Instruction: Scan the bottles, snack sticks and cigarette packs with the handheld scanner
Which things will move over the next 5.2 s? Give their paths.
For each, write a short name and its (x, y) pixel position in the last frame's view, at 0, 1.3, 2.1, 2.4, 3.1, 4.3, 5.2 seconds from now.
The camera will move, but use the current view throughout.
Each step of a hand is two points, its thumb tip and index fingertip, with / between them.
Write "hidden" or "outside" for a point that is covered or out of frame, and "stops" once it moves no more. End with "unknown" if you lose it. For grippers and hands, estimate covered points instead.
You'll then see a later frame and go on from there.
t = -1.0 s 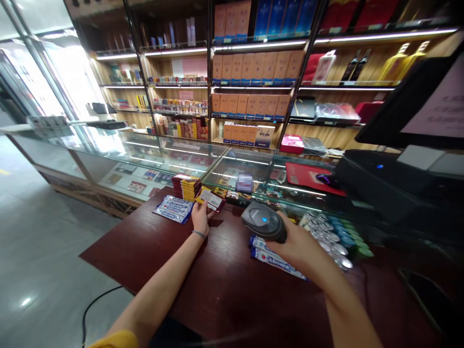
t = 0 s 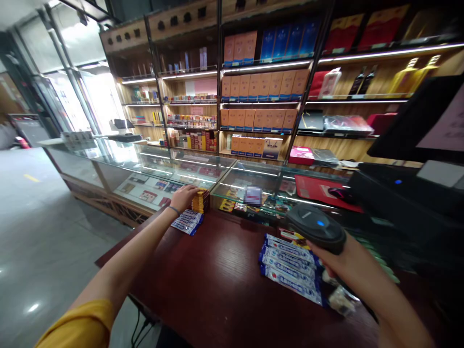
gray handheld barcode scanner: (317, 226) (359, 228) (375, 230) (371, 228) (291, 238) (300, 231) (298, 230)
blue and white snack stick: (291, 283) (291, 283) (291, 283) (296, 287) (241, 222) (201, 213) (182, 227)
left hand: (198, 195)/(202, 192) (287, 259)/(287, 242) (292, 281)/(301, 276) (285, 258)/(292, 252) (239, 220)/(234, 220) (207, 211)/(208, 208) (187, 226)/(191, 222)
right hand: (306, 240)/(308, 228) (348, 246)/(346, 228) (358, 246)/(360, 233) (353, 244)/(355, 231) (295, 256)/(290, 237) (298, 249)/(295, 226) (293, 246)/(293, 230)

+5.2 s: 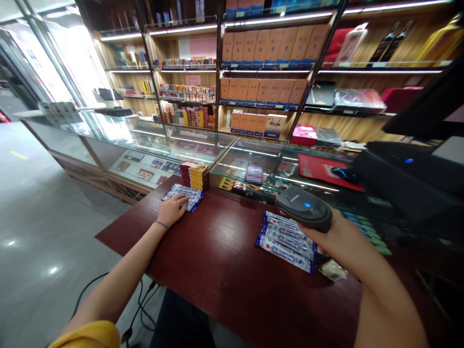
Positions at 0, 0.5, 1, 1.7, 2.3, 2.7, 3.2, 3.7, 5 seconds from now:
gray handheld barcode scanner: (304, 207) (325, 204) (362, 207) (391, 207) (304, 204) (262, 209) (273, 213) (282, 223) (323, 216)
blue and white snack stick: (285, 254) (285, 254) (285, 254) (294, 259) (240, 204) (227, 201) (225, 191) (186, 201) (178, 203)
left hand: (186, 203)/(190, 199) (209, 209)/(214, 204) (275, 237)/(281, 229) (291, 233)/(294, 226) (242, 198)/(242, 197) (229, 195)/(229, 194) (226, 189)/(225, 183) (186, 195)/(190, 189) (278, 253)/(282, 242)
right hand: (297, 223)/(298, 207) (316, 221)/(315, 202) (349, 225)/(347, 206) (368, 224)/(370, 213) (302, 220)/(302, 201) (264, 226)/(264, 210) (271, 228)/(275, 215) (279, 234)/(283, 223) (311, 225)/(314, 220)

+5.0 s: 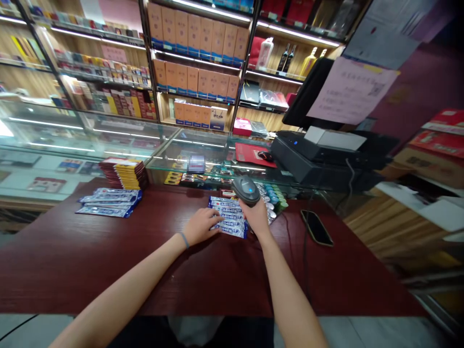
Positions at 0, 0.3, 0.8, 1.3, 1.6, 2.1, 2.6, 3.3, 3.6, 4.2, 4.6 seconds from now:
gray handheld barcode scanner: (246, 189) (244, 195) (246, 207) (226, 220) (228, 220) (229, 219) (228, 219) (232, 216) (241, 210) (252, 205) (248, 207)
blue and white snack stick: (230, 231) (228, 231) (214, 202) (187, 198) (186, 197) (158, 176) (108, 208) (108, 211) (100, 211) stops
blue and white snack stick: (231, 224) (231, 224) (231, 224) (231, 224) (231, 224) (231, 224) (231, 224) (231, 224) (231, 224) (232, 225) (206, 198)
left hand: (221, 230)/(224, 220) (220, 232)/(221, 225) (202, 206)/(203, 209) (182, 201)/(186, 200) (182, 200)/(185, 201) (158, 190)/(157, 182) (100, 211)/(111, 201) (109, 211)/(117, 201) (172, 213)/(177, 201) (224, 227)/(226, 223) (201, 202)/(205, 203)
right hand: (239, 199)/(242, 194) (235, 205)/(240, 198) (239, 217)/(244, 206) (225, 232)/(228, 214) (225, 232)/(227, 216) (227, 229)/(229, 217) (227, 229)/(230, 217) (229, 226)/(232, 214) (235, 221)/(239, 207) (244, 214)/(247, 206) (241, 217)/(246, 204)

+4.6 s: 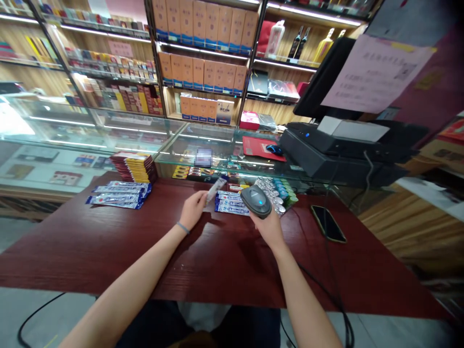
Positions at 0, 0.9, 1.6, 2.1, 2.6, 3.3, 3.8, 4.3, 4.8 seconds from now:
gray handheld barcode scanner: (256, 201) (240, 210) (241, 210) (230, 218) (230, 215) (257, 199) (262, 197) (250, 200) (237, 204)
blue and white snack stick: (214, 190) (199, 190) (118, 197) (115, 204) (114, 206) (110, 209) stops
blue and white snack stick: (232, 210) (232, 210) (232, 210) (232, 210) (232, 210) (232, 210) (245, 212) (219, 196) (212, 189)
left hand: (208, 195)/(212, 197) (199, 189)/(201, 190) (125, 198)/(127, 189) (107, 209)/(117, 202) (130, 205)/(136, 195) (231, 208)/(236, 200) (239, 215)/(241, 212) (218, 190)/(220, 190) (213, 184)/(214, 183)
right hand: (249, 210)/(254, 198) (239, 223)/(241, 208) (239, 221)/(242, 207) (230, 227)/(232, 215) (231, 225)/(233, 213) (251, 208)/(257, 196) (255, 205)/(262, 195) unknown

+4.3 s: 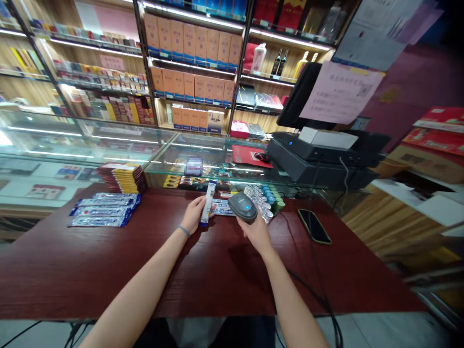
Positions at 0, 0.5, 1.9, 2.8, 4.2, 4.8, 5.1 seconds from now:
gray handheld barcode scanner: (239, 207) (226, 212) (180, 222) (251, 190) (256, 191) (218, 202) (215, 204)
blue and white snack stick: (208, 204) (203, 197) (101, 221) (93, 226) stops
blue and white snack stick: (223, 212) (223, 212) (223, 212) (223, 212) (226, 204) (190, 190) (189, 189)
left hand: (208, 198)/(210, 198) (203, 193)/(204, 192) (110, 214)/(117, 204) (220, 212)/(225, 205) (215, 206)/(219, 205) (189, 189)/(193, 187) (188, 189)/(191, 187)

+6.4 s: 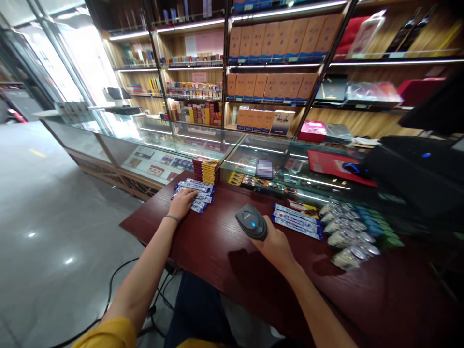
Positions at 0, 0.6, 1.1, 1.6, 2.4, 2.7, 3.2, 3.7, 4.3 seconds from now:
gray handheld barcode scanner: (252, 222) (262, 217) (305, 210) (353, 212) (349, 212) (305, 217) (307, 214) (296, 212) (265, 216)
blue and white snack stick: (297, 227) (297, 227) (297, 227) (323, 230) (307, 199) (297, 196) (295, 194) (250, 176) (193, 192)
left hand: (193, 197)/(199, 194) (203, 193)/(208, 185) (263, 203)/(268, 195) (293, 226)/(298, 217) (278, 203)/(278, 201) (274, 199)/(273, 197) (274, 198)/(271, 197) (238, 189)/(238, 179) (187, 193)/(193, 190)
right hand: (251, 234)/(254, 222) (260, 231)/(265, 220) (298, 219)/(305, 206) (334, 217)/(341, 217) (330, 216)/(339, 209) (304, 229)/(307, 212) (303, 226)/(308, 214) (289, 221)/(295, 211) (263, 228)/(267, 220)

